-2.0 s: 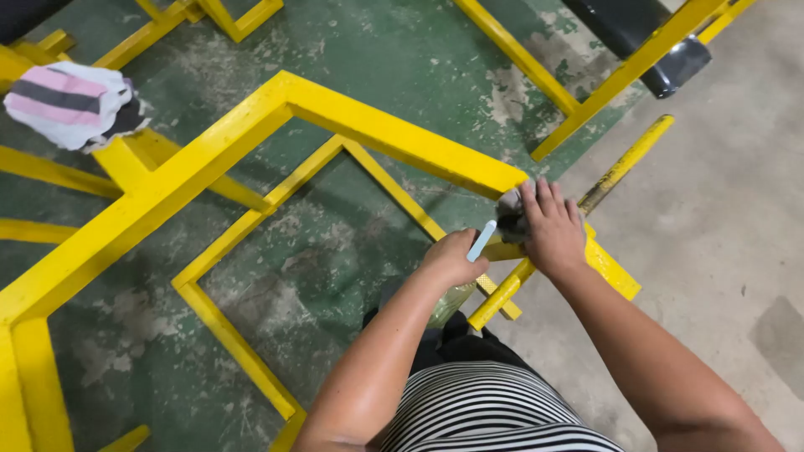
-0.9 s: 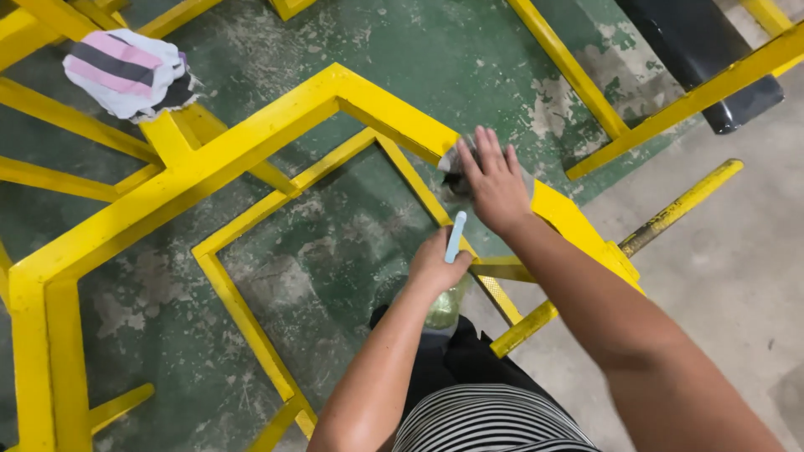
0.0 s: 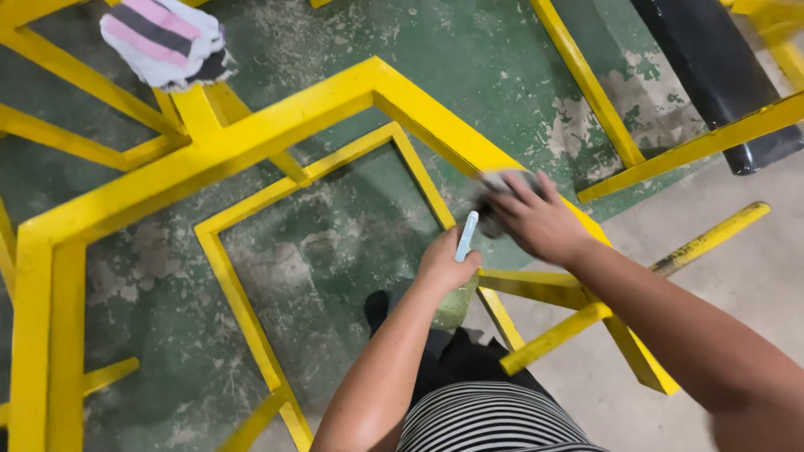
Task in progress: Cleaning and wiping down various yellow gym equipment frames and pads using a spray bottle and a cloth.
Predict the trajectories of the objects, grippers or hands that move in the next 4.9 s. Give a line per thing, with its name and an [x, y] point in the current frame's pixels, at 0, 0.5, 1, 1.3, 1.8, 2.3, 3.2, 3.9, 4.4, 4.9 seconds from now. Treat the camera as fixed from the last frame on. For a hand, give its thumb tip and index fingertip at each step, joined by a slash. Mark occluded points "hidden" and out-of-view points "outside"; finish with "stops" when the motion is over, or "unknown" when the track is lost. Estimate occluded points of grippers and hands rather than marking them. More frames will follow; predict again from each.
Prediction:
green spray bottle with light blue nozzle: [457, 282] [406, 260] [389, 248] [381, 244] [375, 260] [387, 276] [255, 159] [260, 168] [264, 171] [257, 169]
gray and black cleaning cloth: [505, 201] [425, 147] [506, 216] [435, 161] [479, 177] [559, 230] [330, 138] [334, 140] [341, 133] [353, 129]
left hand: [477, 253]/[469, 234] [424, 233]/[422, 208] [410, 221]/[413, 200] [402, 217]/[402, 197] [398, 233]/[397, 213] [415, 253]/[415, 230] [263, 166]/[274, 136] [262, 179]/[277, 136] [262, 181]/[280, 140] [259, 178]/[275, 143]
right hand: [516, 233]/[492, 207] [430, 168]/[420, 159] [517, 248]/[493, 224] [440, 175]/[432, 170] [486, 209]/[466, 187] [577, 244]/[568, 226] [313, 145]/[339, 136] [328, 148]/[345, 130] [329, 141]/[346, 123] [336, 134]/[360, 116]

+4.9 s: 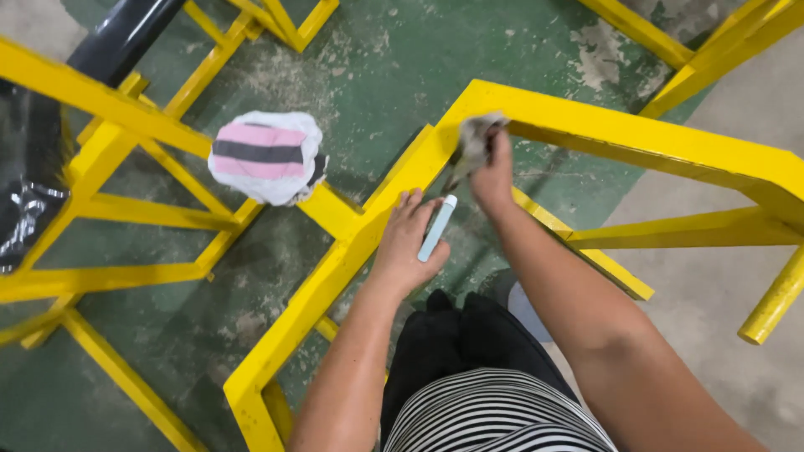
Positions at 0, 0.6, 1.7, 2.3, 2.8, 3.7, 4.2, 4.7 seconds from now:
green spray bottle with light blue nozzle: [435, 234] [412, 276] [441, 318] [447, 324] [441, 338] [383, 409] [385, 408] [406, 365]
gray and black cleaning cloth: [476, 144] [460, 145] [408, 212] [395, 210] [397, 201] [343, 276] [314, 322] [364, 222]
left hand: [442, 241]/[438, 199] [423, 280]/[399, 248] [436, 295]/[406, 278] [440, 298]/[409, 277] [432, 310]/[407, 298] [370, 385]/[337, 378] [368, 389]/[340, 386] [408, 317]/[369, 325]
right hand: [459, 158]/[478, 128] [458, 140]/[461, 125] [413, 219]/[409, 199] [401, 221]/[390, 202] [413, 234]/[398, 232] [362, 289]/[350, 291] [347, 320]/[335, 325] [398, 223]/[368, 232]

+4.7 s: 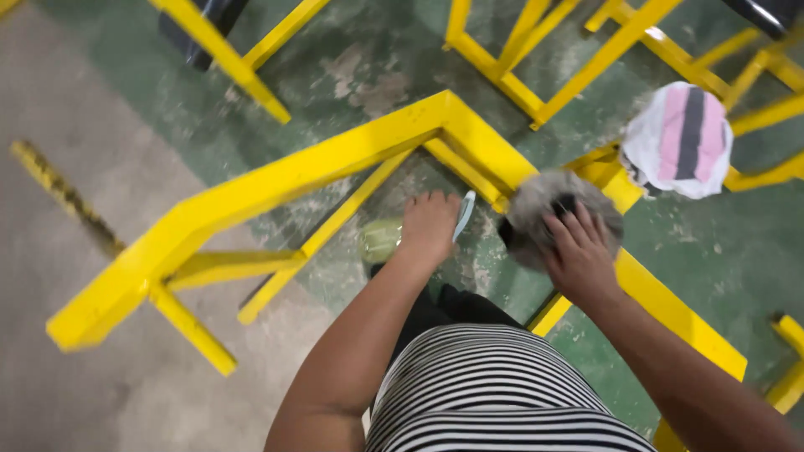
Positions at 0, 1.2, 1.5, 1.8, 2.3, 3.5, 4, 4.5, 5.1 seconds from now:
green spray bottle with light blue nozzle: [404, 235] [446, 238] [419, 225] [376, 215] [321, 214] [315, 260] [361, 287] [360, 297] [329, 344]
gray and black cleaning cloth: [558, 218] [454, 144] [500, 197] [450, 167] [401, 160] [362, 187] [306, 205] [414, 187] [287, 240]
left hand: [450, 244]/[450, 206] [456, 246]/[444, 217] [424, 229]/[419, 207] [383, 226]/[378, 194] [326, 221]/[325, 195] [325, 238]/[310, 207] [364, 264]/[340, 241] [362, 276]/[338, 259] [318, 310]/[292, 295]
right hand: [549, 250]/[548, 221] [467, 176]/[458, 124] [490, 231]/[474, 205] [458, 174]/[460, 155] [404, 165]/[419, 152] [386, 204]/[366, 182] [327, 213]/[320, 208] [435, 197]/[424, 196] [313, 247]/[298, 243]

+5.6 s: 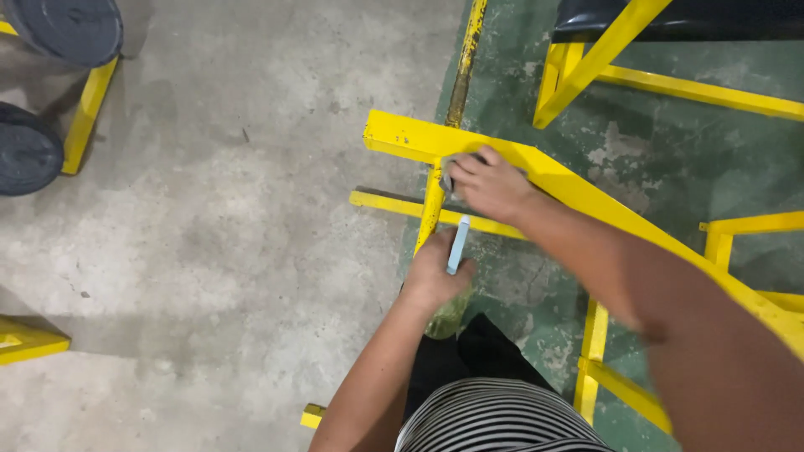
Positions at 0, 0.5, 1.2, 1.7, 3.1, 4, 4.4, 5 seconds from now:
green spray bottle with light blue nozzle: [450, 291] [519, 292] [646, 300] [619, 254] [468, 130] [403, 41] outside [387, 17]
gray and black cleaning cloth: [456, 173] [625, 259] [663, 206] [769, 264] [579, 107] [570, 68] [447, 53] [471, 54]
left hand: [471, 263]/[461, 239] [551, 269]/[547, 236] [685, 287]/[679, 252] [657, 240]/[652, 220] [516, 100]/[509, 90] [447, 27]/[446, 29] outside [429, 16]/[432, 17]
right hand: [476, 195]/[470, 187] [639, 282]/[636, 276] [669, 239]/[675, 223] [757, 277]/[777, 267] [570, 124]/[578, 114] [540, 86]/[562, 66] [419, 69]/[428, 58] [443, 68]/[454, 56]

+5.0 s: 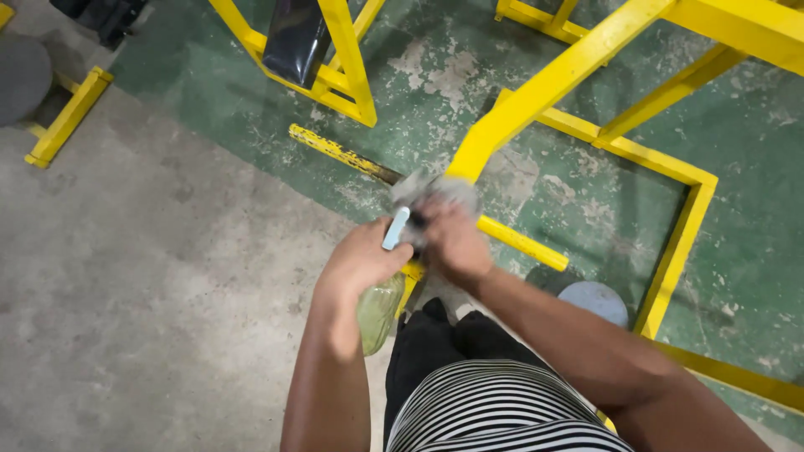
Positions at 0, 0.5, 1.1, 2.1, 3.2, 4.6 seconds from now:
green spray bottle with light blue nozzle: [381, 291] [413, 328] [363, 297] [270, 276] [324, 129] [323, 161]
gray and black cleaning cloth: [432, 207] [447, 175] [443, 218] [371, 265] [422, 188] [457, 186]
left hand: [405, 247]/[391, 238] [435, 280]/[421, 268] [399, 263]/[391, 249] [318, 277]/[333, 266] [358, 160]/[377, 164] [367, 177]/[386, 175]
right hand: [433, 240]/[429, 226] [454, 209]/[448, 184] [439, 247]/[458, 214] [358, 277]/[361, 272] [376, 207]/[388, 204] [424, 208]/[446, 171]

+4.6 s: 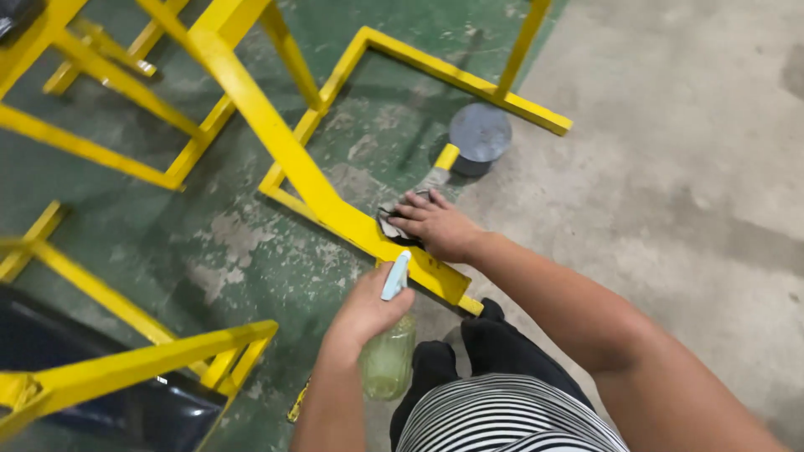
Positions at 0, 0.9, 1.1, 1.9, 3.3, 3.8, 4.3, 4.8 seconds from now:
green spray bottle with light blue nozzle: [388, 336] [417, 351] [392, 373] [346, 429] outside outside [280, 449] [234, 431]
gray and black cleaning cloth: [410, 213] [455, 180] [470, 157] [350, 309] [332, 322] [378, 248] [341, 343] [368, 278]
left hand: [408, 291]/[401, 276] [424, 302]/[412, 289] [395, 321]/[384, 309] [348, 377]/[336, 355] [355, 403]/[346, 385] [355, 405]/[349, 383] [290, 396]/[288, 377] [260, 392]/[263, 371]
right hand: [427, 244]/[395, 223] [464, 190]/[441, 179] [478, 153]/[458, 143] [371, 346]/[347, 339] [351, 341]/[330, 334] [392, 260]/[369, 241] [328, 383]/[313, 363] [346, 298]/[359, 269]

